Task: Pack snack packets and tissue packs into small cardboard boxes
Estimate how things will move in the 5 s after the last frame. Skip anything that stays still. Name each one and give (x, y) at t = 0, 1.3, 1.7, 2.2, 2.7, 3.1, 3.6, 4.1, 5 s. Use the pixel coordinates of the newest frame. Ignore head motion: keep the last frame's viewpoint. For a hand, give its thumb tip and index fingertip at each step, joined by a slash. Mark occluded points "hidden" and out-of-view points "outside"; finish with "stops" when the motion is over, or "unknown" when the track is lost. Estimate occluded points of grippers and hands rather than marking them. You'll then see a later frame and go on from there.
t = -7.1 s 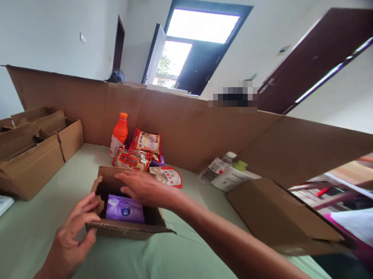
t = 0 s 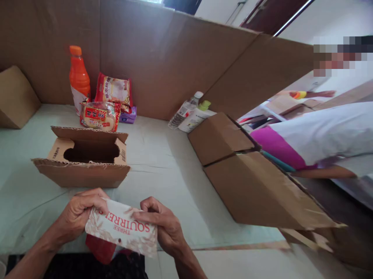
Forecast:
small cardboard box with notched flaps: (86, 160) (86, 160) (80, 174) (77, 173) (68, 167) (80, 166) (79, 161) (79, 162) (196, 127)
red and white Three Squirrels snack pouch: (119, 230) (194, 167) (84, 153) hidden hidden hidden hidden hidden hidden
left hand: (106, 208)/(107, 218) (40, 182)/(22, 152) (41, 178)/(51, 178) (46, 182)/(55, 186) (50, 177)/(59, 179) (59, 171)/(64, 161) (63, 163)/(66, 147) (67, 165)/(75, 156) (86, 175)/(88, 166)
right hand: (145, 218)/(131, 217) (214, 150)/(215, 135) (92, 143)/(89, 142) (92, 168)/(92, 171) (91, 165)/(93, 167) (87, 167)/(86, 173) (110, 145)/(107, 129) (109, 191)/(97, 154) (197, 131)/(214, 119)

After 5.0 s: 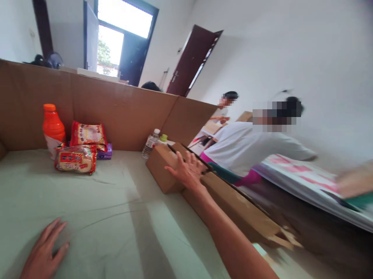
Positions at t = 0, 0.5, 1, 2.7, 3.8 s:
small cardboard box with notched flaps: (166, 168) (154, 178) stops
small open cardboard box: outside outside outside (70, 233) (65, 240)
red snack packet: (88, 134) (88, 134) (88, 134) (87, 112) (38, 252)
left hand: (64, 238)/(68, 223) outside outside outside/(15, 242) outside/(15, 243)

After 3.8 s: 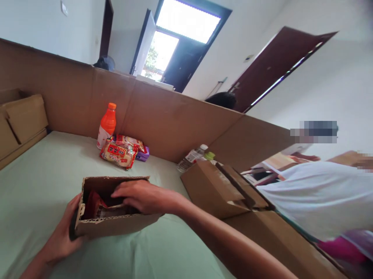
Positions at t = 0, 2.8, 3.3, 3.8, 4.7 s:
small open cardboard box: (117, 208) hidden hidden (211, 220) (211, 220)
left hand: (86, 230)/(81, 196) (57, 199)/(57, 188) unknown

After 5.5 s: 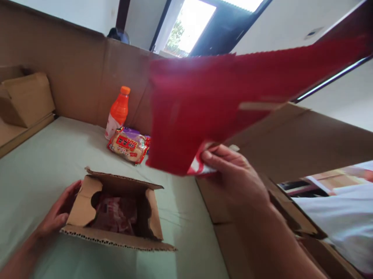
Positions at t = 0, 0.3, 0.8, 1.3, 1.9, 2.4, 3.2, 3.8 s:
small cardboard box with notched flaps: (117, 213) (122, 217) (125, 223) (134, 223) (131, 223) (133, 218) (124, 215) (120, 212)
red snack packet: (216, 105) (119, 196) (115, 213) (110, 215) (103, 218) (113, 219) (122, 216) (122, 216)
left hand: (63, 215)/(79, 183) (70, 247)/(78, 182) (87, 234)/(82, 179) (89, 239)/(88, 184) (90, 237)/(87, 184) (90, 235)/(89, 185) (89, 230)/(89, 182) (93, 215)/(86, 180)
right hand: (197, 153)/(195, 157) (148, 198)/(151, 201) (144, 216)/(142, 222) unknown

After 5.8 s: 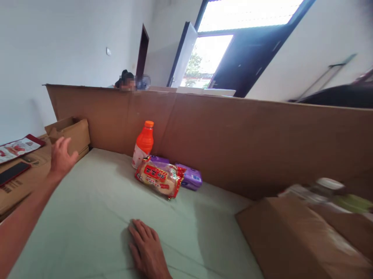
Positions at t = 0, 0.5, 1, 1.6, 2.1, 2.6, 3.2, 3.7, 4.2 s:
small cardboard box with worn flaps: (71, 136) (81, 146) (140, 231) (142, 235) (146, 225) (142, 237) (137, 250) (140, 248) (141, 245)
rice cracker packet with red label: (159, 177) (159, 177) (159, 177) (159, 177) (158, 173) (172, 173) (133, 217) (124, 222) (140, 229)
left hand: (78, 150)/(74, 140) (70, 145)/(65, 138) (93, 240)/(99, 239) (117, 211)/(105, 174) (107, 204)/(121, 187) unknown
right hand: (131, 243)/(126, 229) (130, 240)/(127, 227) (177, 240)/(165, 225) (182, 248)/(167, 227) (173, 179)/(169, 169) (182, 169)/(180, 172) (159, 223)/(163, 239) (145, 235)/(131, 237) (200, 271)/(189, 246)

